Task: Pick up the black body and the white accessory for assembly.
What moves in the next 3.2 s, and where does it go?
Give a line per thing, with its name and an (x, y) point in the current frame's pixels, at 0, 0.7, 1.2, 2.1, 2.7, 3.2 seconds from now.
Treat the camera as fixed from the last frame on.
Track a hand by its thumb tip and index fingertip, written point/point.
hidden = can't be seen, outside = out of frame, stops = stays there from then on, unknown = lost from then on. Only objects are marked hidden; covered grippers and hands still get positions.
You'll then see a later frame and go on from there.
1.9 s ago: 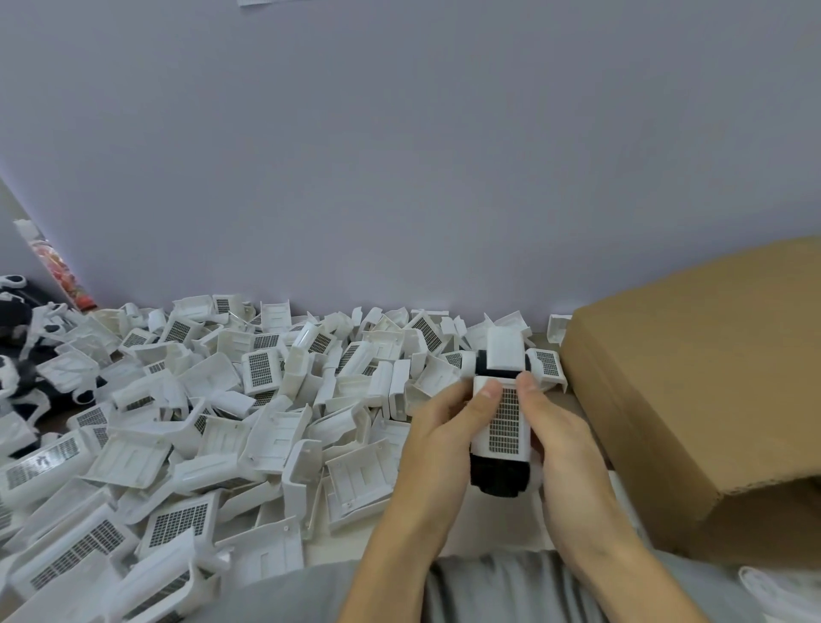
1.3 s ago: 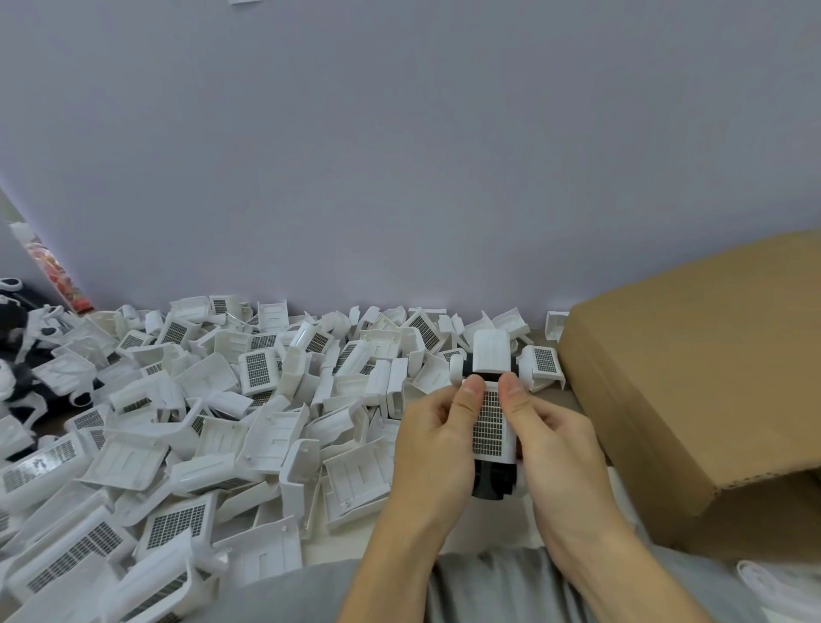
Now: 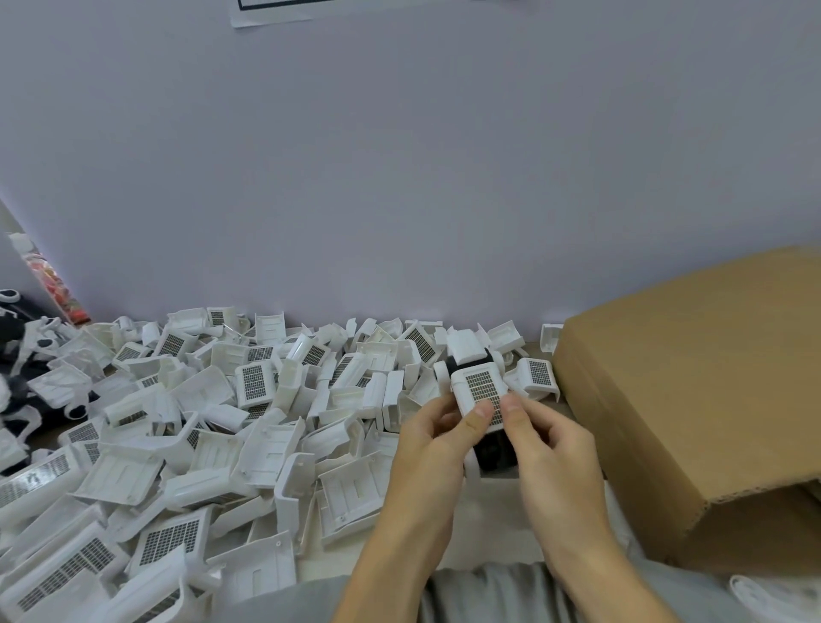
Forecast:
black robot dog body with white legs: (481, 399) (472, 397) (456, 394) (483, 409) (505, 419) (496, 402)
white cover with grid panel: (481, 396) (473, 392) (451, 382) (490, 386) (494, 384) (498, 382)
left hand: (483, 403)/(493, 393) (474, 413)/(478, 399) (469, 389)/(463, 412) (420, 369)/(419, 350) (457, 387)/(446, 359) (425, 380)/(452, 367)
right hand: (501, 397)/(480, 393) (494, 397)/(491, 385) (447, 434)/(470, 374) (519, 393)/(494, 395) (541, 415)/(569, 441) (563, 374)/(535, 378)

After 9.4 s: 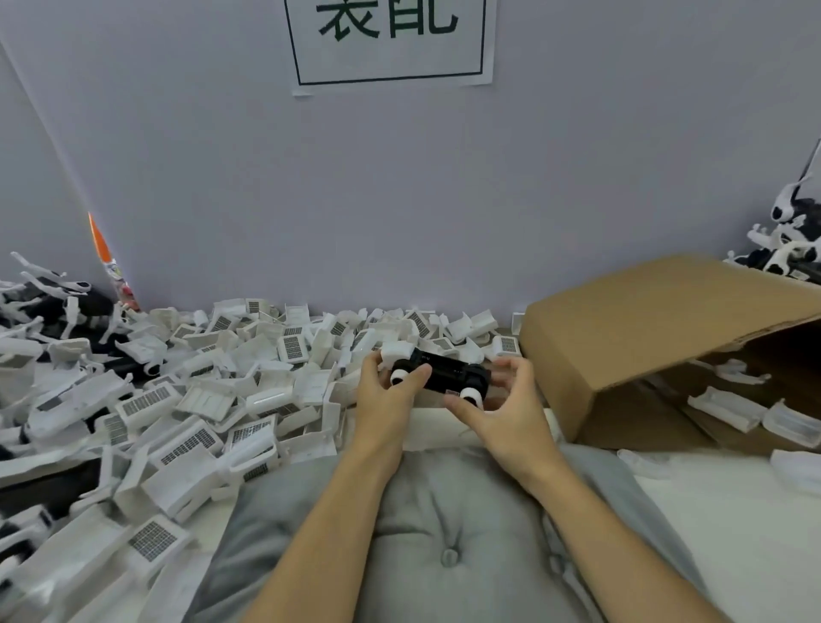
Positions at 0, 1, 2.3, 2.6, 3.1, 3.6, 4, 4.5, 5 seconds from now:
black robot dog body with white legs: (440, 372) (452, 352) (472, 377) (476, 382) (420, 355) (407, 365) (427, 363) (440, 369) (442, 366)
left hand: (427, 371)/(407, 355) (429, 345)/(425, 383) (448, 404)/(469, 403) (458, 411)/(479, 397) (410, 360)/(423, 351) (406, 346)/(416, 350) (409, 356)/(430, 353) (420, 358)/(441, 351) (423, 353)/(441, 347)
right hand: (441, 398)/(485, 361) (442, 381)/(484, 358) (444, 373)/(484, 344) (459, 362)/(486, 352) (480, 360)/(487, 336) (460, 376)/(448, 376) (429, 390)/(431, 375) (440, 401)/(433, 388) (444, 397)/(434, 371)

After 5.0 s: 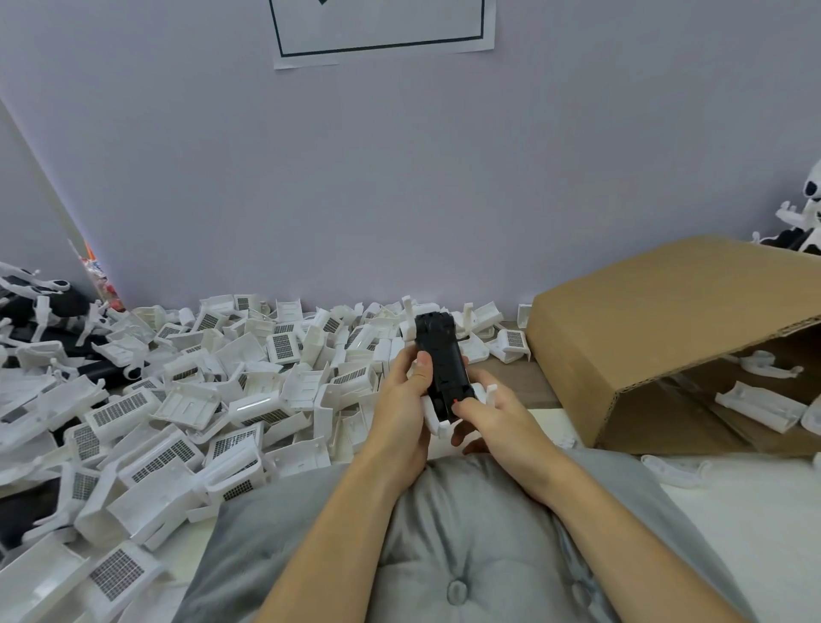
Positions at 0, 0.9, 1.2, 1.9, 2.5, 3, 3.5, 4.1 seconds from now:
black robot dog body with white legs: (444, 365) (443, 364) (428, 363) (430, 351) (288, 322) (325, 328) (391, 337) (448, 373)
white cover with grid panel: (355, 433) (355, 433) (355, 433) (355, 433) (355, 433) (379, 409) (489, 386) (469, 370)
left hand: (423, 351)/(443, 344) (425, 351)/(444, 347) (429, 345)/(422, 347) (441, 343)/(438, 349) (294, 298)/(297, 300) (336, 309)/(341, 311) (382, 323)/(402, 319) (443, 361)/(460, 359)
right hand: (448, 400)/(436, 371) (449, 401)/(435, 369) (450, 386)/(447, 360) (466, 378)/(452, 359) (412, 419)/(393, 409) (402, 441)/(396, 449) (511, 385)/(492, 354) (479, 369)/(477, 345)

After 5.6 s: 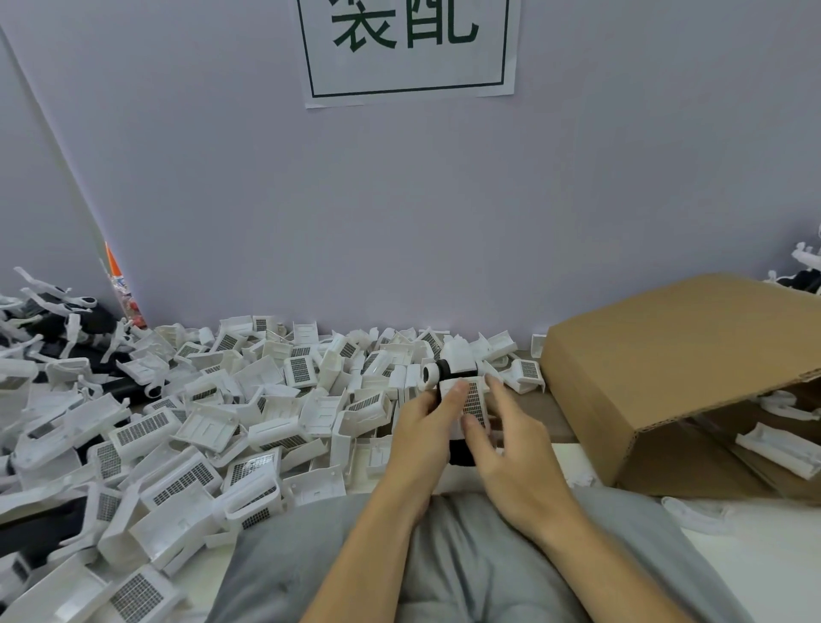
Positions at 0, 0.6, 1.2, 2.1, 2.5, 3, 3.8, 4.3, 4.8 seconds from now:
black robot dog body with white legs: (459, 398) (480, 416) (471, 404) (473, 397) (475, 395) (462, 386) (492, 406) (483, 397) (463, 395)
white cover with grid panel: (467, 403) (480, 428) (474, 406) (478, 394) (481, 393) (466, 375) (508, 379) (490, 392) (471, 406)
left hand: (464, 383)/(482, 393) (468, 390)/(486, 418) (473, 399)/(485, 392) (465, 393)/(482, 389) (467, 408)/(476, 385) (457, 382)/(448, 389) (432, 382)/(451, 372) (449, 387)/(441, 385) (415, 371)/(420, 381)
right hand: (464, 411)/(461, 376) (485, 395)/(471, 407) (486, 398)/(469, 399) (481, 405)/(469, 391) (485, 408)/(472, 394) (434, 438)/(462, 375) (526, 384)/(504, 393) (538, 379)/(513, 363) (477, 406)/(504, 356)

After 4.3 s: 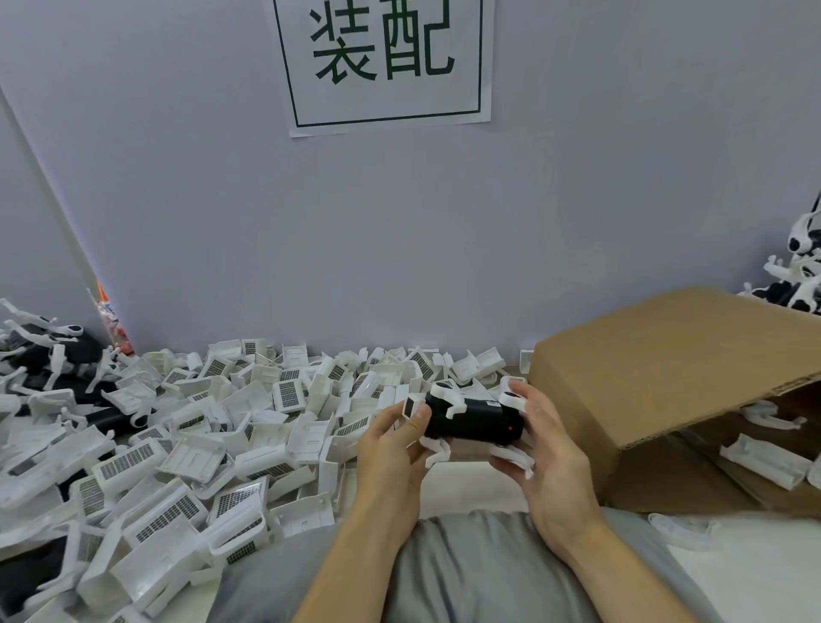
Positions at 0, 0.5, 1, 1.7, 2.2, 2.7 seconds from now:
black robot dog body with white legs: (468, 419) (449, 417) (466, 442) (446, 417) (459, 408) (584, 225)
white cover with grid panel: (465, 422) (445, 440) (455, 451) (453, 419) (469, 409) (613, 219)
left hand: (435, 410)/(428, 406) (401, 393)/(407, 404) (436, 387)/(442, 375) (421, 388)/(425, 396) (386, 394)/(413, 404) (393, 412)/(414, 421)
right hand: (521, 400)/(497, 384) (463, 428)/(488, 377) (505, 405)/(492, 427) (461, 437)/(473, 392) (470, 433)/(480, 397) (581, 242)/(561, 253)

